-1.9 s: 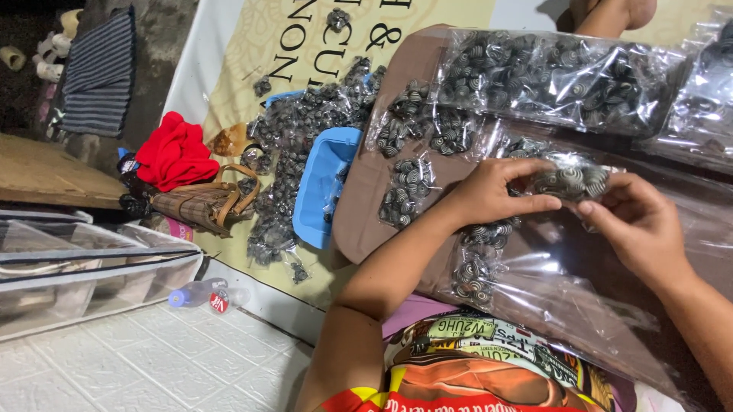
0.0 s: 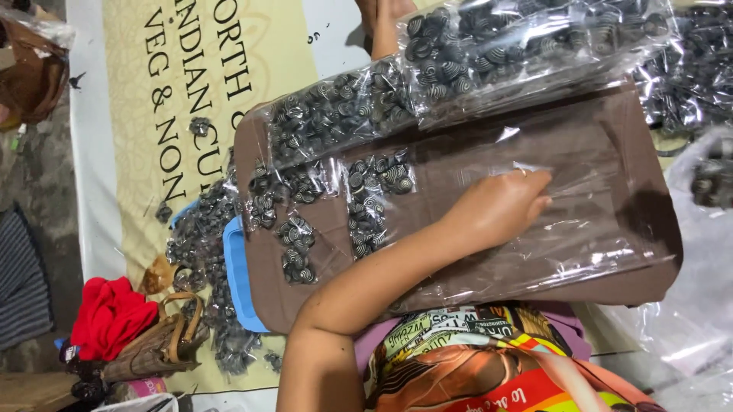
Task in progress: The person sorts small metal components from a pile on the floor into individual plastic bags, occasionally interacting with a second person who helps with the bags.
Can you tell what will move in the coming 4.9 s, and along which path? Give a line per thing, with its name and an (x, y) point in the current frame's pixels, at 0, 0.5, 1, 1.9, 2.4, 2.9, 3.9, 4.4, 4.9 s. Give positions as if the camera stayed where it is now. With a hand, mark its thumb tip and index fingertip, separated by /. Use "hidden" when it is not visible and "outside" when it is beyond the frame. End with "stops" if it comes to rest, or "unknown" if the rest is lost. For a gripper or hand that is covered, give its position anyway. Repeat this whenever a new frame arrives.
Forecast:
large clear plastic bag: (487, 206) (508, 212) (521, 210) (480, 200) (495, 209) (495, 209) (495, 209) (504, 209) (497, 201)
small packet of dark striped buttons: hidden hidden (455, 223) (426, 212) (414, 209) stops
small packet of dark striped buttons: (298, 265) (298, 265) (298, 265) (298, 265) (290, 267) (369, 247) (462, 281) (582, 230) (678, 189)
left hand: (544, 202)/(531, 201) (529, 238)/(519, 207) (415, 288)/(386, 231) (387, 303)/(356, 255) (308, 274)/(266, 256) (357, 271)/(358, 234) (448, 291)/(450, 267) (504, 214)/(497, 197) (509, 198)/(512, 207)

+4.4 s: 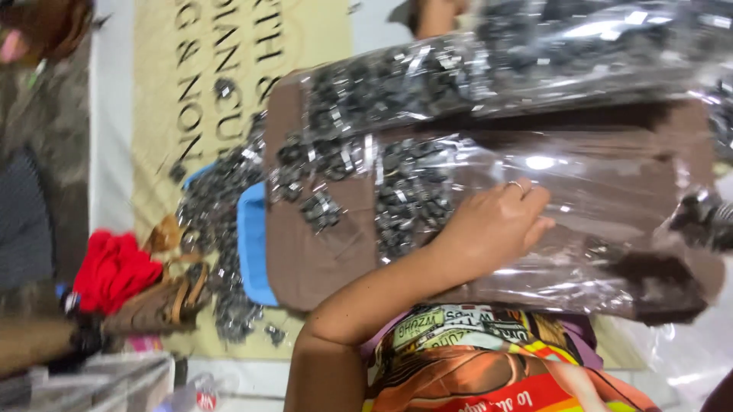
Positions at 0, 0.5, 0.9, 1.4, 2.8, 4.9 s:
large clear plastic bag: (527, 217) (520, 207) (533, 199) (542, 200) (493, 204) (456, 226)
small packet of dark striped buttons: (620, 250) (723, 215) (632, 203) (714, 185) (447, 250) (430, 241)
small packet of dark striped buttons: (321, 211) (321, 211) (321, 211) (321, 211) (321, 211) (375, 176)
left hand: (547, 226)/(540, 207) (545, 209)/(549, 218) (569, 212)/(563, 212) (568, 218)/(557, 209) (420, 288)/(391, 222) (354, 174)/(362, 175)

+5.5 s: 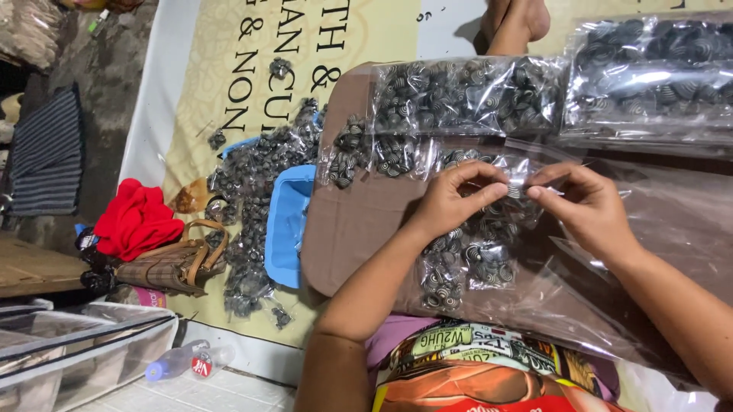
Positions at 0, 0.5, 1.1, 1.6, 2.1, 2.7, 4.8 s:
left hand: (502, 191)/(506, 183) (506, 192)/(505, 182) (503, 195)/(508, 178) (492, 184)/(505, 181) (496, 196)/(500, 177) (494, 204)/(496, 148) (654, 297)/(668, 224)
right hand: (532, 194)/(533, 184) (529, 195)/(526, 184) (533, 197)/(529, 181) (540, 200)/(532, 195) (555, 198)/(533, 184) (533, 196)/(534, 175) unknown

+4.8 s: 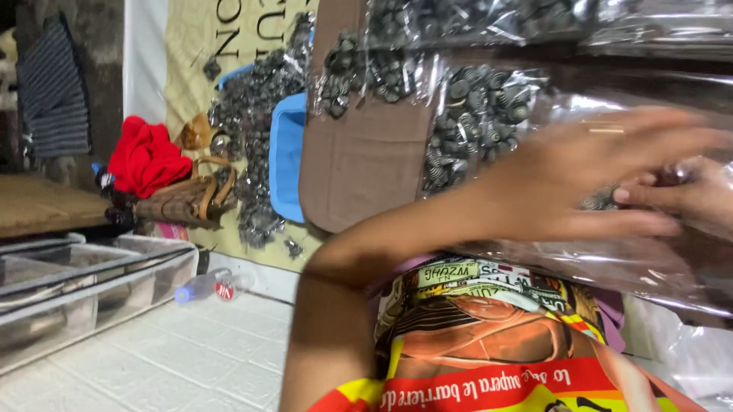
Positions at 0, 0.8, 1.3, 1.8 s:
large clear plastic bag: hidden (562, 179) (557, 178) (519, 172)
small packet of dark striped buttons: hidden (504, 222) (494, 221) (490, 210)
left hand: (655, 233)/(691, 145) (464, 266)/(461, 187) (464, 263)/(460, 185) (478, 257)/(467, 182)

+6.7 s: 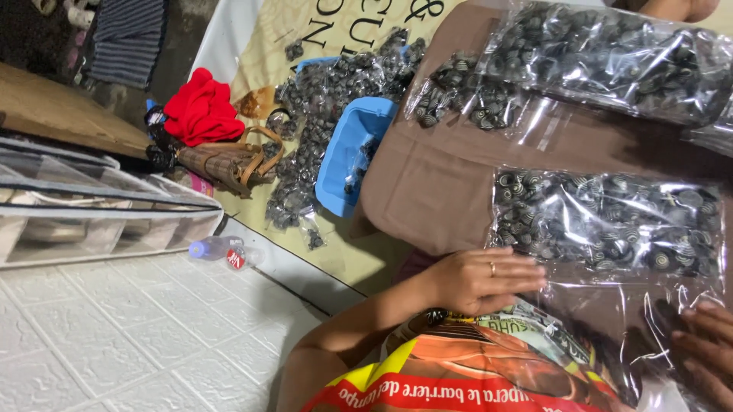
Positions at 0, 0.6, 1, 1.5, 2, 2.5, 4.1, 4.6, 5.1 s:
large clear plastic bag: (607, 257) (604, 266) (597, 272) (592, 277) (599, 272) (602, 267) (594, 257) (595, 248) (619, 255)
left hand: (516, 299)/(540, 286) (502, 297)/(522, 290) (501, 285)/(520, 277) (504, 292)/(518, 281) (504, 240)/(512, 239) (496, 224)/(517, 173) (481, 255)/(497, 252) (481, 255)/(488, 249) (586, 283)/(607, 228)
right hand: (690, 362)/(673, 333) (677, 367)/(667, 341) (677, 366)/(657, 338) (685, 361)/(662, 339) (714, 298)/(680, 301) (714, 273)/(711, 233) (650, 339)/(674, 315) (701, 311)/(698, 308) (698, 294)/(697, 281)

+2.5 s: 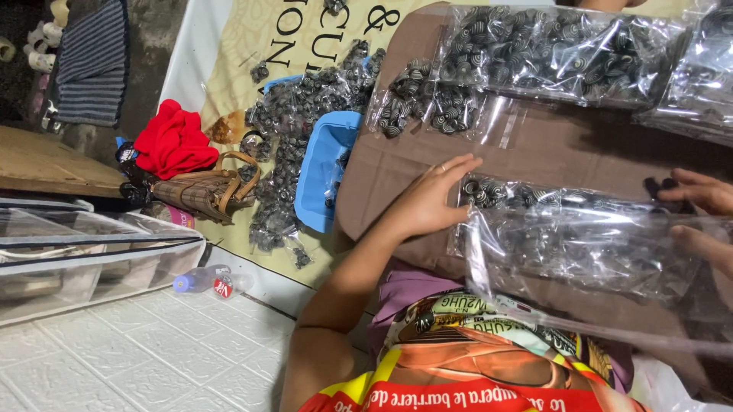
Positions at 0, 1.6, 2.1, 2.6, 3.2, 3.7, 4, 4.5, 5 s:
large clear plastic bag: (573, 243) (565, 234) (566, 225) (587, 229) (585, 227) (574, 220) (571, 222) (568, 219) (565, 220)
left hand: (467, 213)/(481, 162) (457, 245)/(471, 240) (457, 245)/(463, 238) (556, 259)/(567, 203) (553, 235)/(554, 180) (552, 233)/(551, 177) stops
right hand: (678, 234)/(670, 197) (629, 306)/(647, 279) (674, 272)/(672, 270) (668, 256)/(666, 244) (585, 247)/(596, 192) (588, 225)/(599, 176) (585, 225)/(596, 176) stops

